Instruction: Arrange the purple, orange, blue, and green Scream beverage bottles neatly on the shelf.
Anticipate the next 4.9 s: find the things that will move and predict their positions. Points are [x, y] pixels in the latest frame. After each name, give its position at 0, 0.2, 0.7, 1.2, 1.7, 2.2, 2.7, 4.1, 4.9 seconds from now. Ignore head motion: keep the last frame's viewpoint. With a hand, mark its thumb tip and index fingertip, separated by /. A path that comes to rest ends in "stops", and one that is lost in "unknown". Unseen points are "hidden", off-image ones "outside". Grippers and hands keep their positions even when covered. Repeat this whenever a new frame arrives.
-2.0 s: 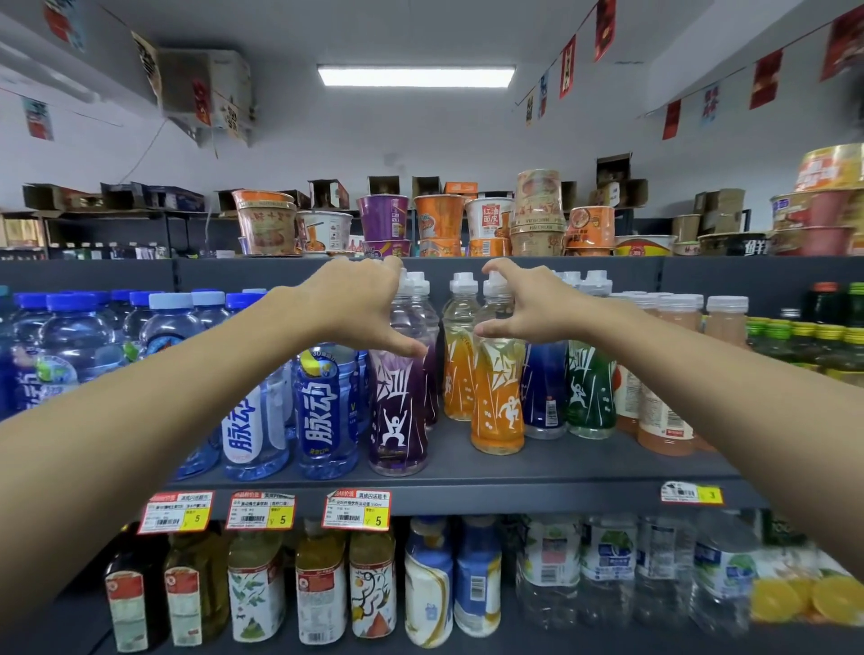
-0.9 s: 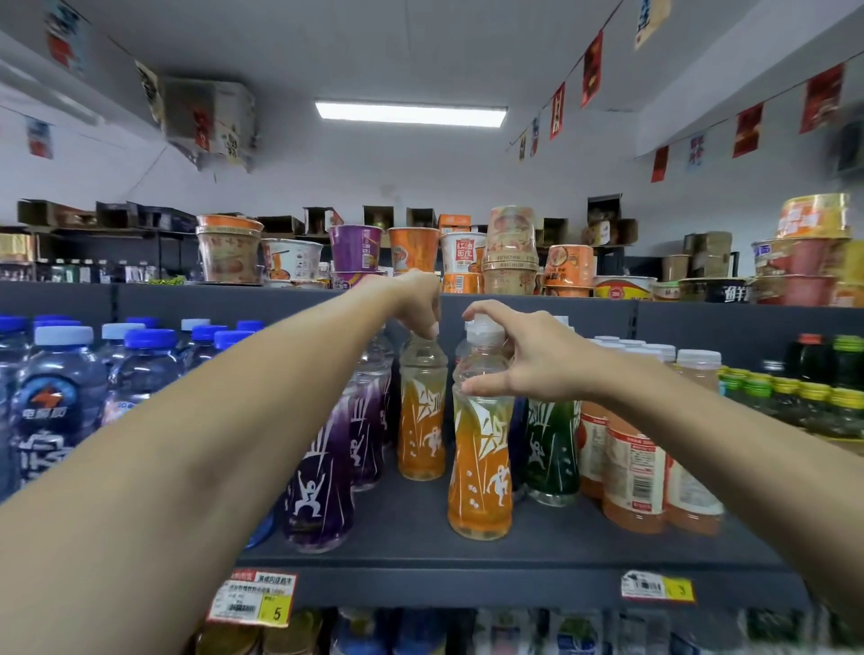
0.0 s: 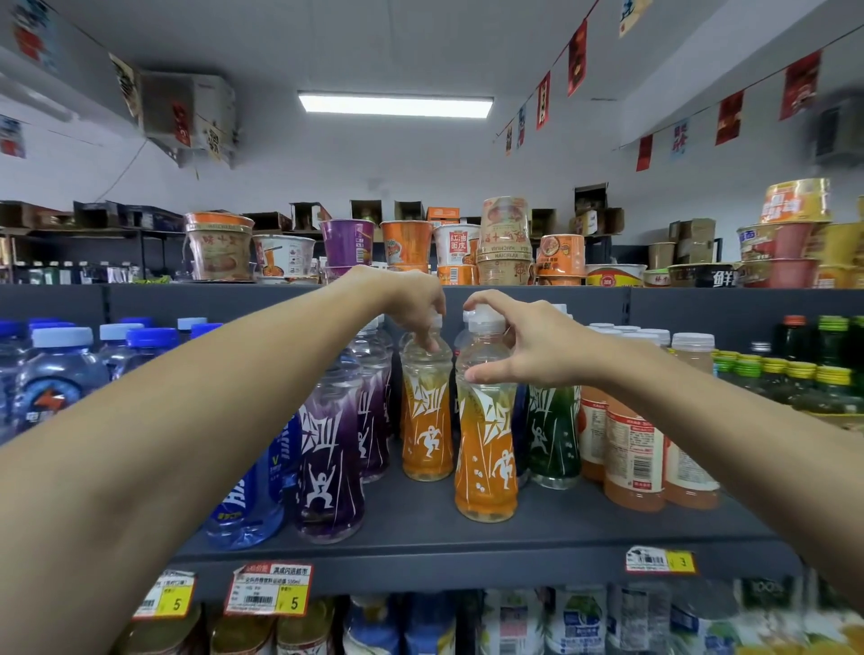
purple Scream bottle: [328, 450] [328, 450] [328, 450] [316, 450] [309, 455] [303, 455] [302, 451] [392, 459] [392, 459]
orange Scream bottle: [486, 429] [486, 427] [430, 430] [426, 437] stops
green Scream bottle: [553, 419] [553, 419] [553, 419] [553, 419] [553, 419] [553, 419] [553, 419] [567, 407] [570, 405]
left hand: [440, 349]/[444, 311] [444, 340]/[440, 294] [385, 327]/[373, 319] [365, 345]/[367, 329] [363, 344]/[363, 335] [362, 342]/[362, 333] [357, 327]/[368, 328] [526, 343]/[520, 287] [522, 376]/[493, 318]
right hand: [464, 374]/[463, 307] [460, 372]/[461, 303] [392, 373]/[416, 293] [392, 404]/[411, 300] [392, 406]/[414, 300] [389, 405]/[412, 297] [387, 404]/[410, 299] [557, 342]/[546, 290] [545, 366]/[545, 299]

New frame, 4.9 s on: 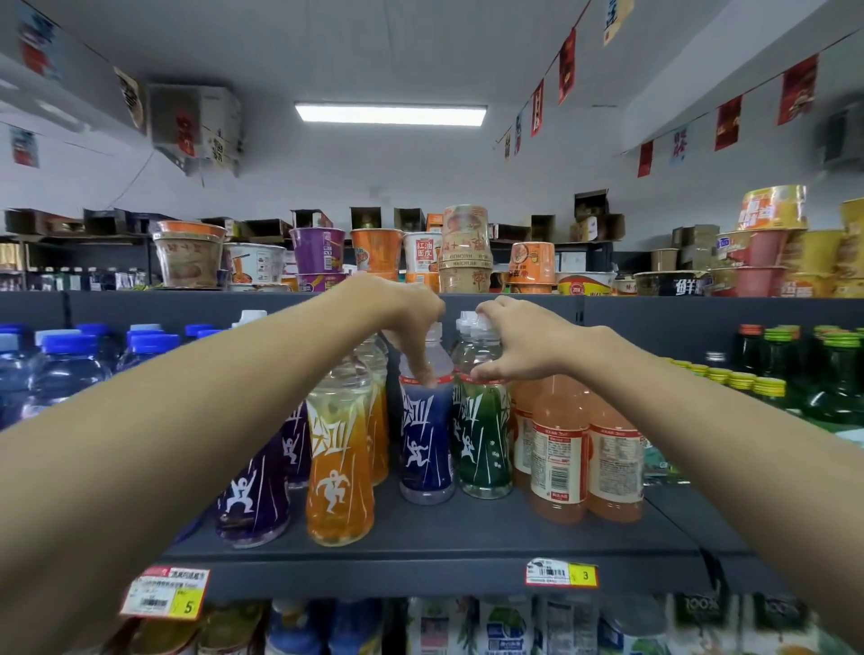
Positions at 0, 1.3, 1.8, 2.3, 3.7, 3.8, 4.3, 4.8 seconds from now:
blue Scream bottle: [427, 423] [457, 431] [462, 435] [474, 435] [474, 435] [474, 435] [452, 436] [418, 441]
green Scream bottle: [482, 415] [497, 428] stops
left hand: [441, 385]/[426, 326] [461, 356]/[447, 324] [436, 333]/[435, 320] [435, 337]/[435, 330] [425, 349]/[442, 340] [424, 350]/[442, 339] [413, 319]/[432, 300] [412, 347]/[439, 304]
right hand: [469, 375]/[477, 308] [491, 331]/[476, 291] [438, 335]/[435, 313] [450, 340]/[444, 322] [450, 343]/[444, 317] [450, 343]/[444, 318] [424, 339]/[433, 320] [393, 389]/[422, 304]

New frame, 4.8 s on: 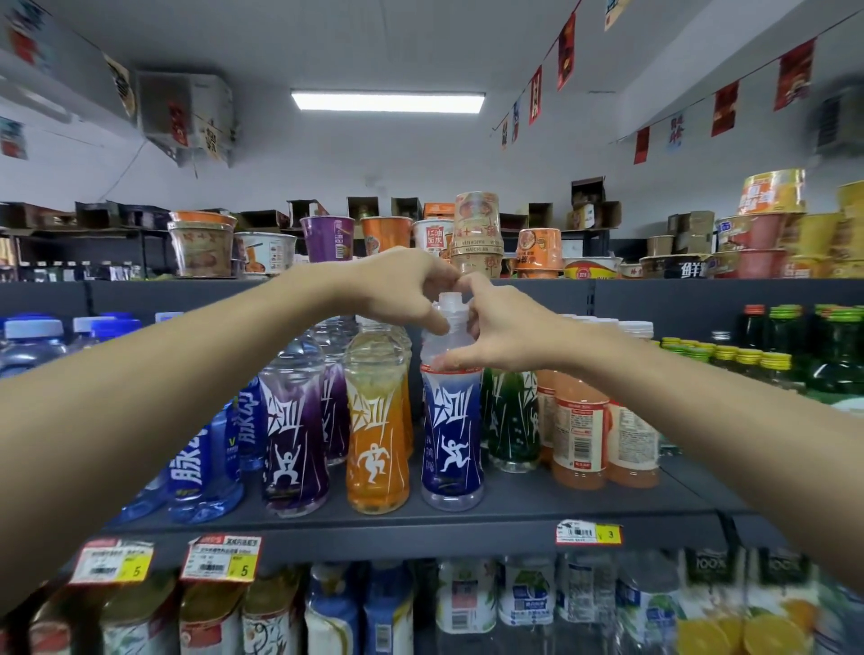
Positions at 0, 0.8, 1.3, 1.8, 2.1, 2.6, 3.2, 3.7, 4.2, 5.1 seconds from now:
green Scream bottle: [513, 404] [516, 392] [524, 405] [554, 408] [553, 408] [555, 407] [554, 407] [546, 407] [527, 407] [525, 410]
left hand: [446, 325]/[468, 285] [475, 386]/[465, 287] [475, 385]/[465, 287] [514, 279]/[500, 272] [502, 321]/[501, 300] [495, 311]/[499, 296] [511, 327]/[519, 305] [522, 284]/[517, 276] [489, 341]/[490, 320] [490, 344]/[483, 329]
right hand: [430, 366]/[450, 286] [503, 318]/[494, 296] [504, 316]/[501, 297] [541, 321]/[524, 308] [535, 322]/[518, 305] [535, 321]/[518, 306] [535, 322]/[519, 309] [520, 318]/[512, 296] [499, 339]/[507, 305] [498, 323]/[515, 296]

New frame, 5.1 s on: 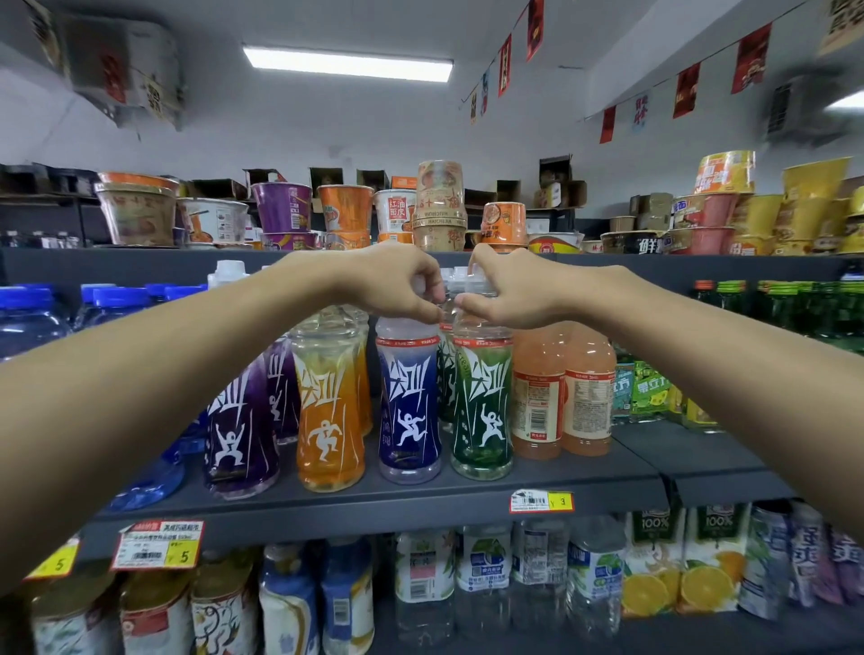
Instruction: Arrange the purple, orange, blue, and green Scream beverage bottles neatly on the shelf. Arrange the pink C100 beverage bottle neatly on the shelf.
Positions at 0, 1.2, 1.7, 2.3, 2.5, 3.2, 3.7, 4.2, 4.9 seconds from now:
blue Scream bottle: [408, 385] [558, 380] stops
green Scream bottle: [481, 382] [535, 375] stops
pink C100 bottle: [537, 386] [536, 386] [595, 388] [642, 386] [652, 385] [669, 380] [660, 379] stops
pink C100 bottle: [587, 385] [591, 381] [649, 385] [682, 383] [688, 382] [683, 380] [677, 377] [673, 376] [667, 375]
left hand: [447, 315]/[441, 301] [573, 332]/[549, 317] [625, 324]/[610, 292] [666, 333]/[652, 288] [658, 335]/[671, 291] [689, 356]/[681, 288] [677, 371]/[669, 288] [667, 371]/[663, 285] [685, 369]/[656, 282]
right hand: [456, 295]/[474, 267] [570, 330]/[572, 288] [629, 330]/[623, 292] [670, 332]/[672, 288] [681, 341]/[670, 288] [682, 336]/[684, 291] [679, 344]/[675, 288] stops

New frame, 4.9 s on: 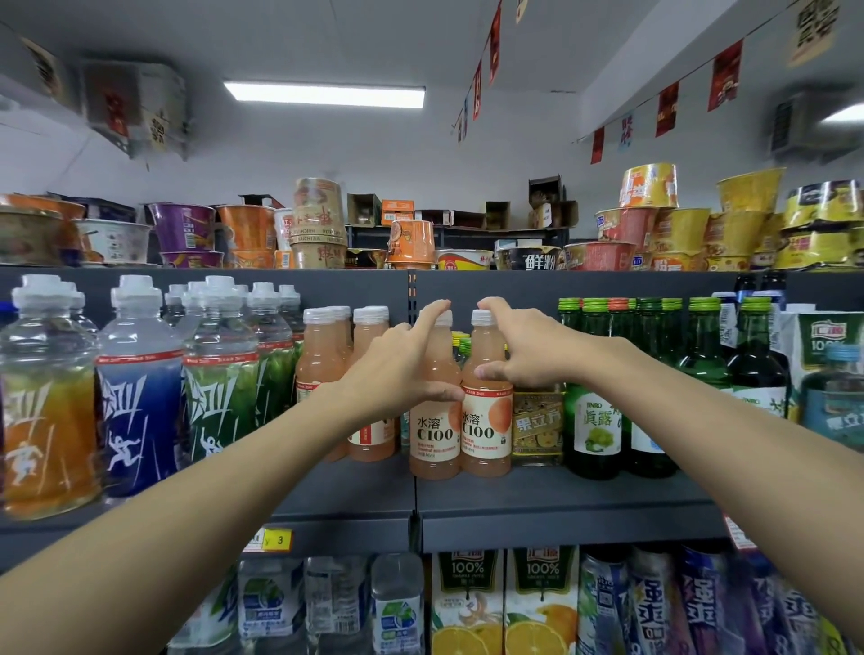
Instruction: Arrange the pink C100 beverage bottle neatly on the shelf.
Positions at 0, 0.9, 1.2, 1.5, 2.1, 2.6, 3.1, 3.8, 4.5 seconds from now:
pink C100 bottle: [321, 378] [311, 391] [314, 396] [320, 397] [322, 397] [320, 399] [319, 421] [464, 420] [463, 424]
pink C100 bottle: [371, 421] [364, 388] [365, 390] [369, 391] [370, 393] [367, 392] [381, 414] [541, 415] [512, 439]
left hand: [466, 393]/[445, 298] [330, 324]/[317, 310] [338, 330]/[340, 310] [325, 333]/[348, 321] [335, 333]/[350, 312] [340, 335]/[329, 330] [347, 336]/[349, 334] [486, 339]/[464, 329] [463, 338]/[449, 287]
right hand: [472, 372]/[481, 301] [351, 313]/[357, 301] [353, 315]/[359, 304] [351, 318]/[375, 312] [358, 332]/[379, 308] [350, 323]/[382, 324] [353, 322]/[397, 327] [517, 327]/[540, 324] [491, 316]/[484, 265]

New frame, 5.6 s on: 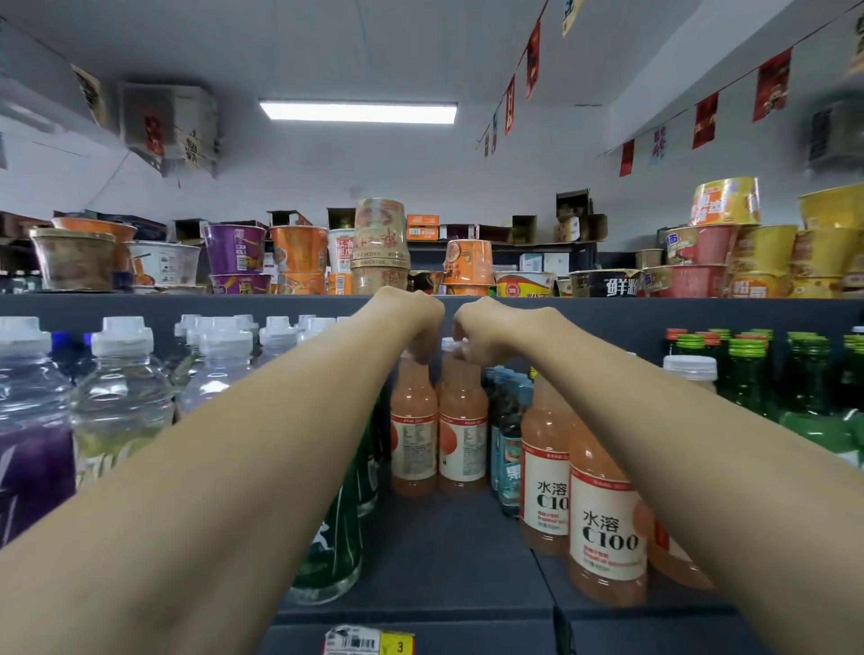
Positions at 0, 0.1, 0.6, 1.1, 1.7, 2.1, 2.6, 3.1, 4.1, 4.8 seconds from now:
pink C100 bottle: [607, 496] [607, 496] [607, 496] [607, 496] [607, 496] [607, 496] [607, 496] [607, 496] [612, 488] [502, 492]
pink C100 bottle: [679, 527] [679, 527] [679, 527] [679, 527] [679, 527] [679, 527] [679, 527] [679, 527] [717, 491] [624, 522]
pink C100 bottle: [413, 425] [413, 426] [414, 433] [413, 433] [414, 432] [415, 430] [411, 426] [411, 426] [435, 454] [435, 454]
pink C100 bottle: [462, 424] [463, 425] [464, 429] [463, 429] [464, 428] [464, 427] [460, 423] [461, 425] [466, 449] [466, 449]
left hand: [429, 359]/[420, 335] [419, 354]/[418, 336] [441, 358]/[412, 339] [420, 383]/[415, 339] [428, 378]/[420, 337] [437, 383]/[421, 341] [433, 395]/[428, 353] [434, 395]/[422, 354] [660, 400]/[599, 352] [542, 406]/[517, 359]
right hand: [450, 346]/[465, 344] [453, 349]/[464, 343] [452, 353]/[453, 341] [465, 359]/[445, 339] [462, 367]/[458, 342] [462, 381]/[467, 359] [461, 378]/[462, 357] [459, 380]/[458, 351] [648, 374]/[643, 360] [558, 386]/[571, 368]

